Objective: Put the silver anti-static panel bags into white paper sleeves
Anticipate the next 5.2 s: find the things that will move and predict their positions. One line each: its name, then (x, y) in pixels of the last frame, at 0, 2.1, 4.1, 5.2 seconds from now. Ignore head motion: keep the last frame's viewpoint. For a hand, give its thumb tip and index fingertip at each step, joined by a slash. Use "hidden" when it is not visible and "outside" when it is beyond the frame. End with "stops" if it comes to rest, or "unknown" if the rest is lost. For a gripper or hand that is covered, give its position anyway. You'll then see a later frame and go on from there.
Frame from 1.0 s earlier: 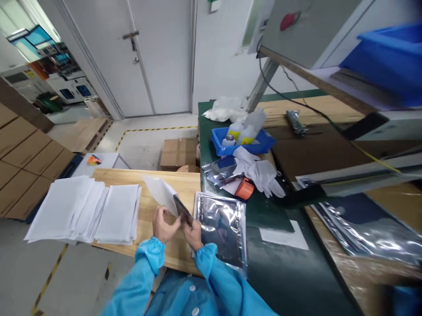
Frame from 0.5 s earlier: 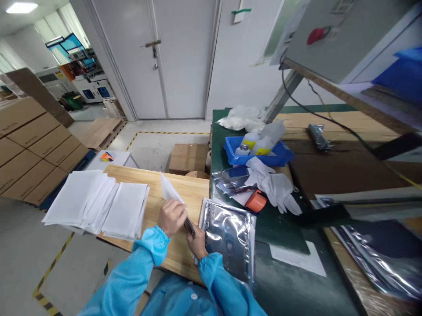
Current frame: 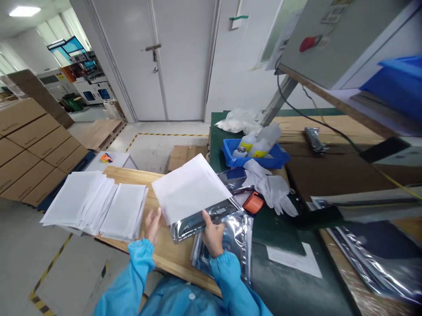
silver anti-static panel bag: (201, 219) hidden (180, 201) (190, 198)
white paper sleeve: (189, 189) (207, 199) (163, 208) (171, 194)
left hand: (162, 208)/(160, 207) (184, 238)/(182, 243) (167, 193)/(161, 188) (162, 201)/(154, 190)
right hand: (203, 211)/(204, 212) (206, 206)/(203, 204) (172, 206)/(172, 214) (175, 196)/(175, 197)

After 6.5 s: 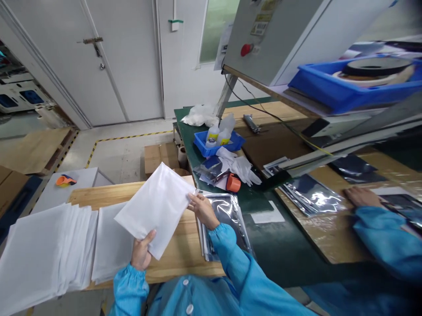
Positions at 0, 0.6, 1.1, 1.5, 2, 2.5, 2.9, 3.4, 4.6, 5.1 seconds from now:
white paper sleeve: (157, 208) (133, 238) (124, 239) (120, 241) (118, 235) (117, 236) (120, 232) stops
left hand: (155, 230)/(149, 222) (135, 259)/(131, 254) (110, 273)/(110, 276) (102, 268)/(94, 274) (140, 238)/(133, 228) (137, 233)/(131, 223) (144, 214)/(138, 202) (166, 255)/(162, 239) (207, 288)/(201, 284) unknown
right hand: (189, 194)/(190, 196) (147, 209)/(152, 210) (130, 217)/(136, 216) (126, 230)/(134, 225) (137, 204)/(134, 202) (136, 200)/(139, 201) (157, 221)/(157, 225) (203, 274)/(215, 291) unknown

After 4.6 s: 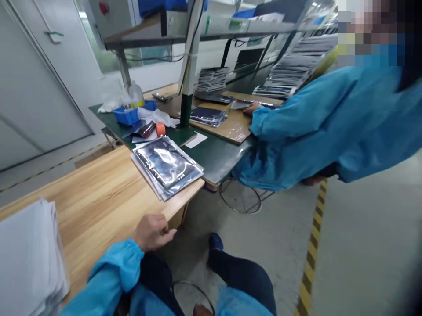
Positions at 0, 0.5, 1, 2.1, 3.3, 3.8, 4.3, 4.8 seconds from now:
silver anti-static panel bag: (167, 163) (167, 163) (167, 163) (162, 156) (190, 177) (208, 214) (199, 222) (174, 204)
white paper sleeve: hidden hidden hidden hidden hidden (132, 172) (137, 174) (130, 181)

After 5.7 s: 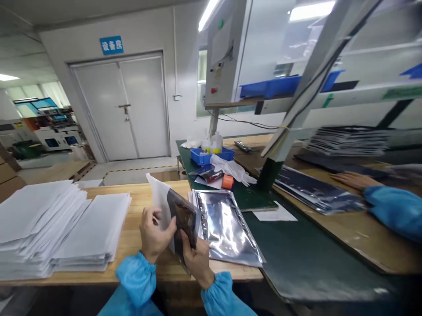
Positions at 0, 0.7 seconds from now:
silver anti-static panel bag: (183, 224) (181, 241)
white paper sleeve: (160, 200) (157, 213)
left hand: (171, 219)/(162, 214) (162, 194)/(167, 192)
right hand: (182, 233)/(176, 235) (177, 246)/(174, 252)

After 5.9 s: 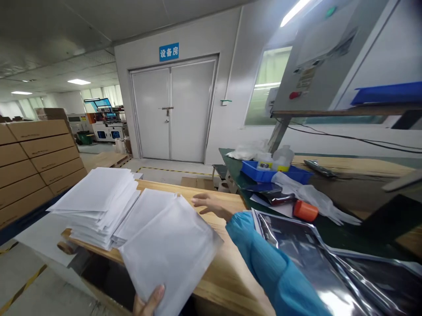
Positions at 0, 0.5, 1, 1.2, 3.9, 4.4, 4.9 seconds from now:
white paper sleeve: (170, 255) (151, 252) (144, 211) (148, 208) (159, 213) stops
silver anti-static panel bag: (307, 259) (307, 259) (307, 259) (307, 259) (327, 267) (241, 262) (231, 261)
white paper sleeve: hidden hidden hidden hidden (268, 234) (200, 236) (198, 236)
right hand: (190, 201)/(192, 202) (161, 193)/(164, 195) (173, 203)/(173, 211) (170, 207)/(166, 212) unknown

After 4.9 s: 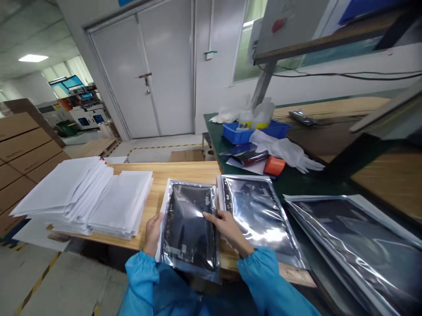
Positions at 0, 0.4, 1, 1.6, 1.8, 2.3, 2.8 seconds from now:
silver anti-static panel bag: (190, 226) (193, 223) (193, 219) (188, 212) (184, 201) (265, 220) (243, 289)
white paper sleeve: (164, 211) (166, 202) (170, 204) (184, 235) (191, 248) (183, 211) (181, 203)
left hand: (164, 211)/(167, 216) (171, 213)/(168, 209) (166, 203)/(160, 200) (173, 202)/(170, 201) (171, 197)/(168, 196) (199, 218)/(192, 215) (185, 216)/(185, 209)
right hand: (202, 213)/(209, 220) (206, 213)/(212, 218) (203, 212)/(206, 209) (211, 203)/(215, 196) (216, 198)/(216, 195) (278, 216)/(278, 216) (263, 261)/(255, 265)

